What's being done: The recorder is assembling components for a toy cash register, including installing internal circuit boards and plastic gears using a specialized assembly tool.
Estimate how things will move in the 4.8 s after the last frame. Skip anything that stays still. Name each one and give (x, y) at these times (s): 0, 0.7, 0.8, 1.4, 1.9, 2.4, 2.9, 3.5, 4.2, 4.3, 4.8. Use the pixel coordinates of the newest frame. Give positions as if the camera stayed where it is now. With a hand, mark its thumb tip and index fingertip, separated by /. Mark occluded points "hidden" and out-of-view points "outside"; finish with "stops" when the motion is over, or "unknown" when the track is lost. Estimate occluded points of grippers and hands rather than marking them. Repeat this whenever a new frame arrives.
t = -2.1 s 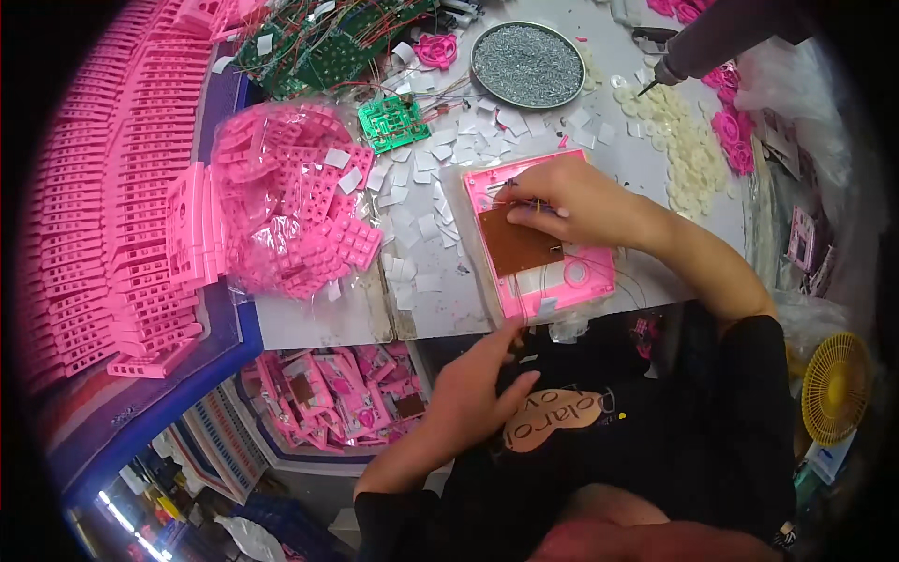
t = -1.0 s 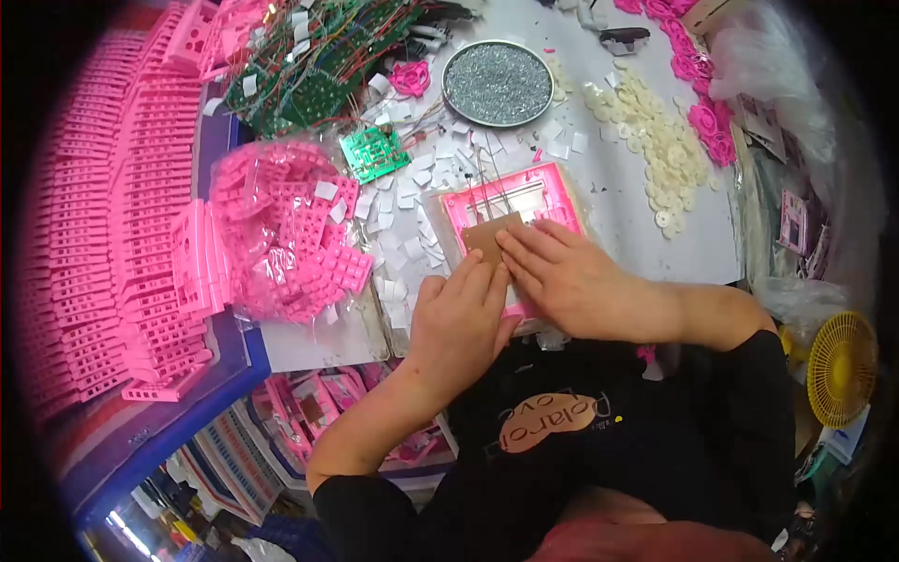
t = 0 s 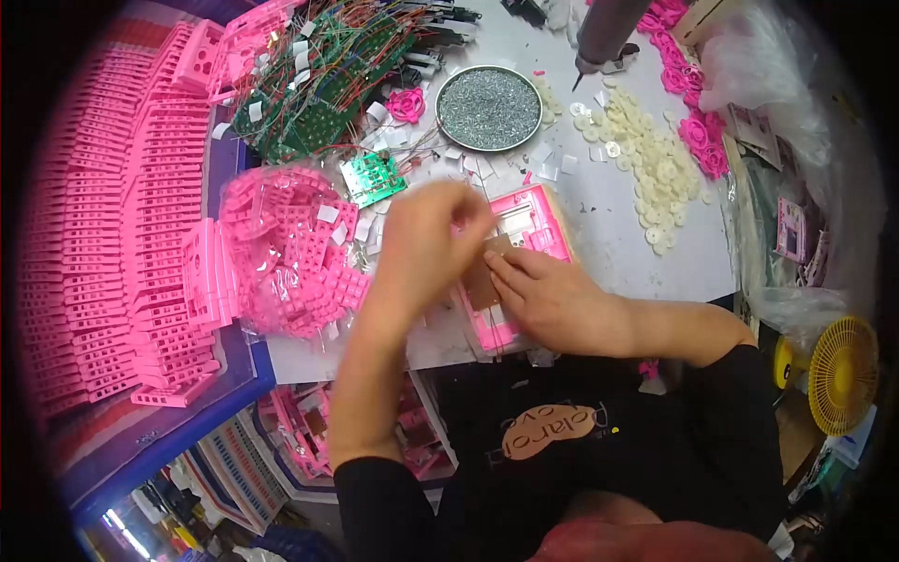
grey electric screwdriver: (607, 28) (555, 53) (531, 66) (606, 249) (609, 242) (582, 213) (638, 239) (692, 200) (592, 270) (585, 276) (598, 290)
left hand: (487, 209)/(475, 206) (499, 310)/(487, 309) (497, 312)/(485, 311) (497, 307)/(490, 303) (497, 305)/(482, 305) (500, 305)/(487, 308) (504, 296)/(503, 290) (528, 232)/(520, 221) (462, 173)/(448, 192) (458, 232)/(448, 237) (491, 312)/(488, 309)
right hand: (524, 311)/(501, 275) (557, 2)/outside (533, 30)/outside (502, 308)/(490, 261) (493, 290)/(491, 249) (483, 262)/(488, 230) (540, 302)/(520, 247) (600, 246)/(581, 194) (497, 323)/(488, 288) (491, 325)/(487, 296) (506, 354)/(484, 308)

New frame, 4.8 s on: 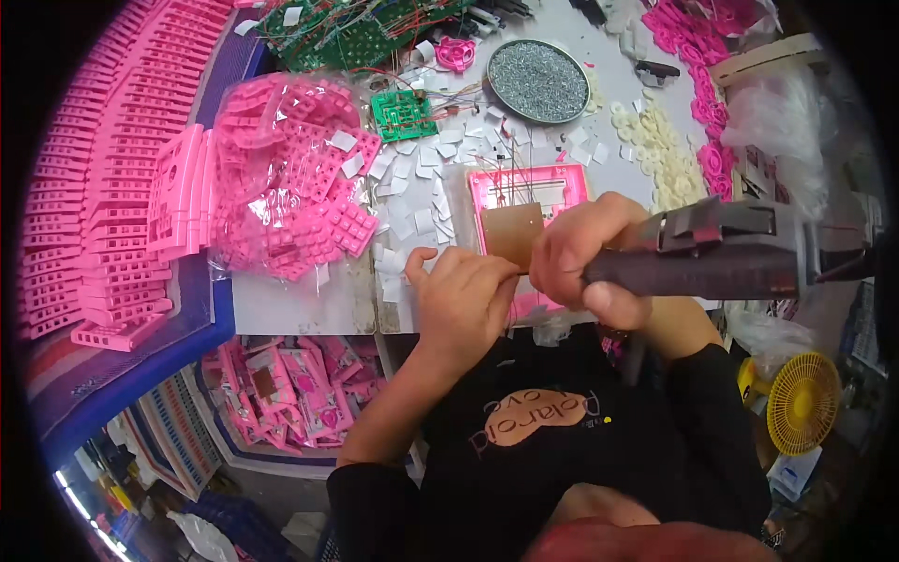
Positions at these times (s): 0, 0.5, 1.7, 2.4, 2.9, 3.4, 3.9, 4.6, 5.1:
grey electric screwdriver: (709, 256) (688, 234) (645, 78) stops
left hand: (510, 278)/(511, 274) (514, 270)/(498, 261) (417, 278)/(400, 257) (505, 281)/(507, 273) (501, 279)/(496, 270) (503, 287)/(500, 277) (514, 285)/(514, 277) (507, 279)/(510, 263) (481, 261)/(479, 242)
right hand: (592, 310)/(576, 257) (577, 272)/(563, 223) (548, 195)/(554, 90) (539, 278)/(531, 266) (524, 273)/(516, 256) (537, 275)/(527, 251) (538, 296)/(538, 274) (533, 298)/(530, 283) (536, 308)/(522, 293)

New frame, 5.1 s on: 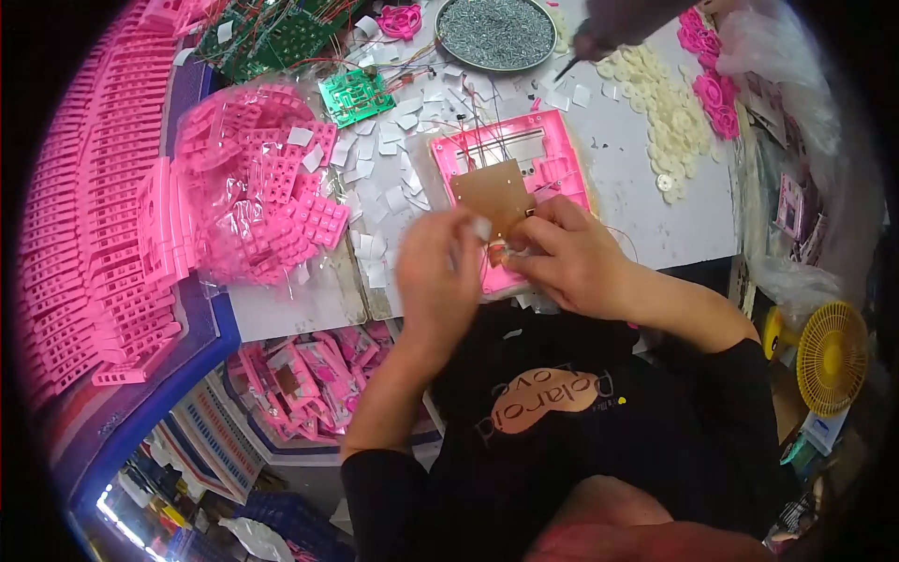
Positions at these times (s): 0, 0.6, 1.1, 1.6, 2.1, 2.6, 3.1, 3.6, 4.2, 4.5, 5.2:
pink plastic toy housing: (528, 191) (528, 191) (537, 189) (533, 196) (544, 198) (550, 195) (547, 191) (542, 212) (564, 213) stops
small white backing paper: (480, 228) (332, 221) stops
left hand: (463, 233)/(456, 214) (435, 227)/(447, 235) (504, 278)/(502, 275) (502, 293)/(498, 251) (550, 296)/(569, 262) (551, 296)/(577, 263) (549, 298)/(572, 268) (551, 295)/(572, 261) (459, 147)/(443, 143) (484, 161)/(477, 150) (495, 163)/(492, 157)
right hand: (531, 275)/(512, 261) (524, 286)/(494, 255) (546, 273)/(530, 239) (564, 251)/(563, 240) (582, 264)/(581, 252) (597, 267)/(594, 255) (595, 259)/(601, 255) (515, 160)/(530, 150) (516, 137)/(522, 143) (518, 187)/(509, 171) (529, 151)/(522, 136)

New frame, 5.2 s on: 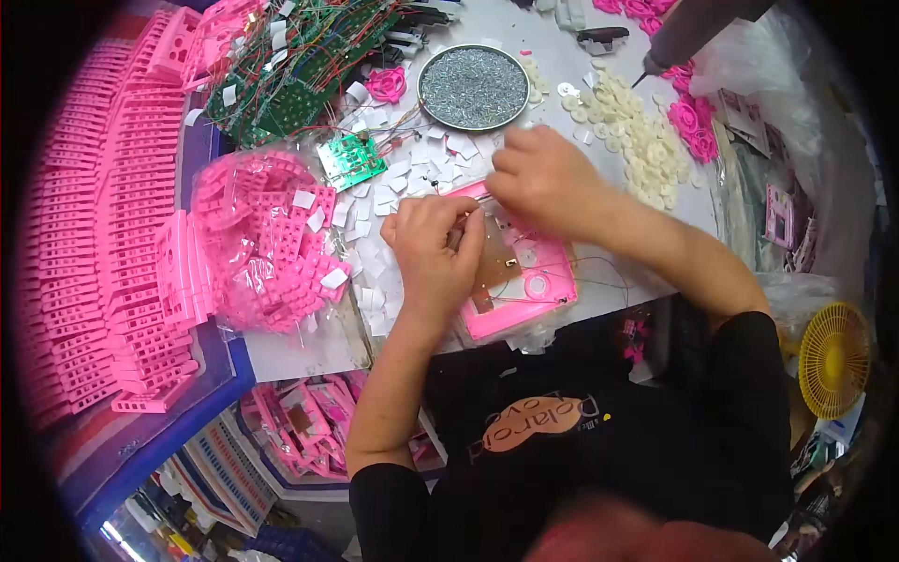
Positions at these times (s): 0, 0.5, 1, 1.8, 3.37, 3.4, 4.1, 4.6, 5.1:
left hand: (478, 217)/(474, 212) (494, 225)/(493, 220) (489, 211)/(479, 205) (482, 210)/(479, 207) (429, 173)/(416, 173) (429, 182)/(416, 182) (468, 224)/(460, 219) (454, 232)/(450, 229) (458, 241)/(453, 238)
right hand: (509, 203)/(501, 190) (529, 261)/(525, 248) (526, 238)/(525, 227) (532, 244)/(512, 236) (529, 240)/(510, 221) (529, 239)/(512, 222) (501, 234)/(480, 203) (535, 197)/(524, 174) (578, 9)/outside

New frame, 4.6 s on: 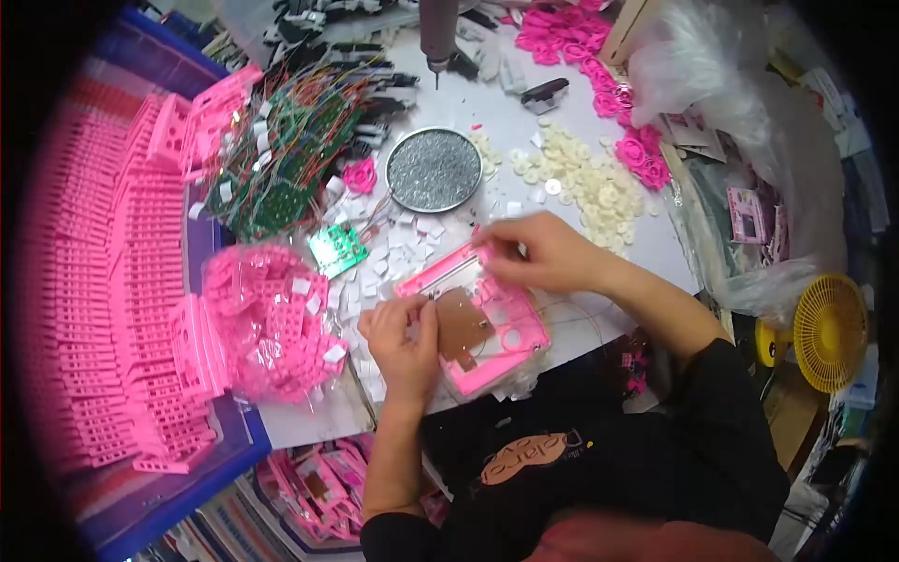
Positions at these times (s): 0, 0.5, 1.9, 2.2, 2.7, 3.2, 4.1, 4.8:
grey electric screwdriver: (438, 28) (438, 28) (438, 28) (438, 28) (438, 28) (438, 28) (597, 135) (608, 263)
grey and white plastic slider: hidden hidden (447, 333) (444, 340) (435, 332) (449, 312) (449, 312) (446, 320)
left hand: (430, 306)/(426, 303) (436, 313)/(430, 311) (430, 333)/(434, 324) (435, 338)/(434, 325) (440, 313)/(435, 311) (411, 199)/(399, 198) (466, 277)/(455, 267) (464, 339)/(436, 316)
right hand: (495, 265)/(483, 245) (518, 71)/(519, 60) (482, 331)/(450, 316) (480, 338)/(458, 326) (480, 337)/(454, 313) (511, 156)/(505, 119) (525, 191)/(504, 156) (489, 333)/(487, 285)

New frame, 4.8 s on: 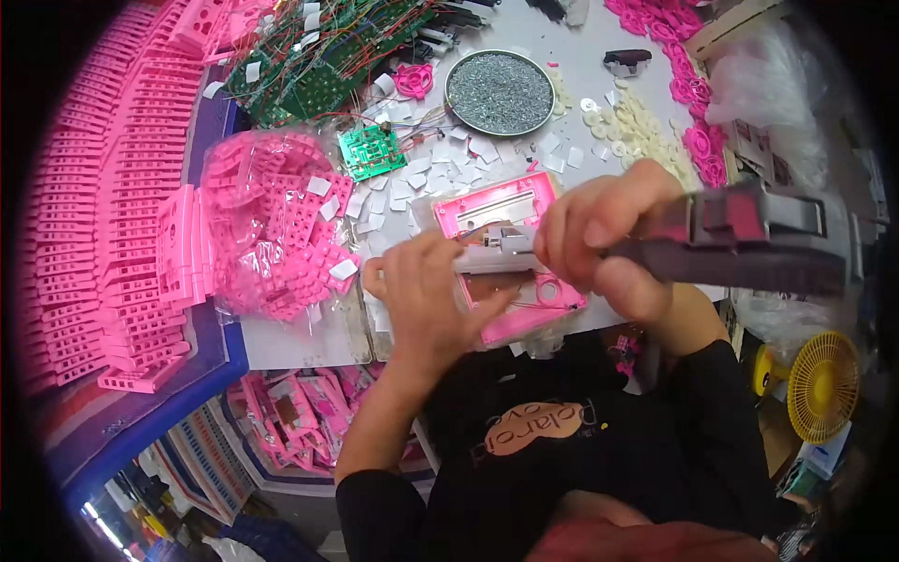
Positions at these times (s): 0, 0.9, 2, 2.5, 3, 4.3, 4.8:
pink plastic toy housing: (525, 278) (525, 278) (525, 278) (525, 278) (525, 278) (525, 278) (528, 255)
brown circuit board with wires: (492, 282) (492, 282) (492, 282) (492, 282) (492, 282) (492, 282) (513, 272)
grey electric screwdriver: (730, 242) (653, 278) hidden (731, 60) (619, 21) (633, 97) (548, 14)
grey and white plastic slider: (497, 253) (487, 270) (500, 204) (499, 205) (499, 205) (509, 201) (483, 205)
left hand: (503, 280)/(481, 247) (498, 283)/(476, 247) (495, 263)/(471, 216) (493, 114)/(476, 108) (506, 97)/(495, 100) (502, 223)/(497, 198) (493, 229)/(488, 190)
right hand: (595, 280)/(601, 222) (501, 275)/(506, 255) (534, 209)/(522, 179) (683, 53)/(694, 23) (584, 21)/outside (523, 136)/(536, 115) (557, 115)/(528, 68)

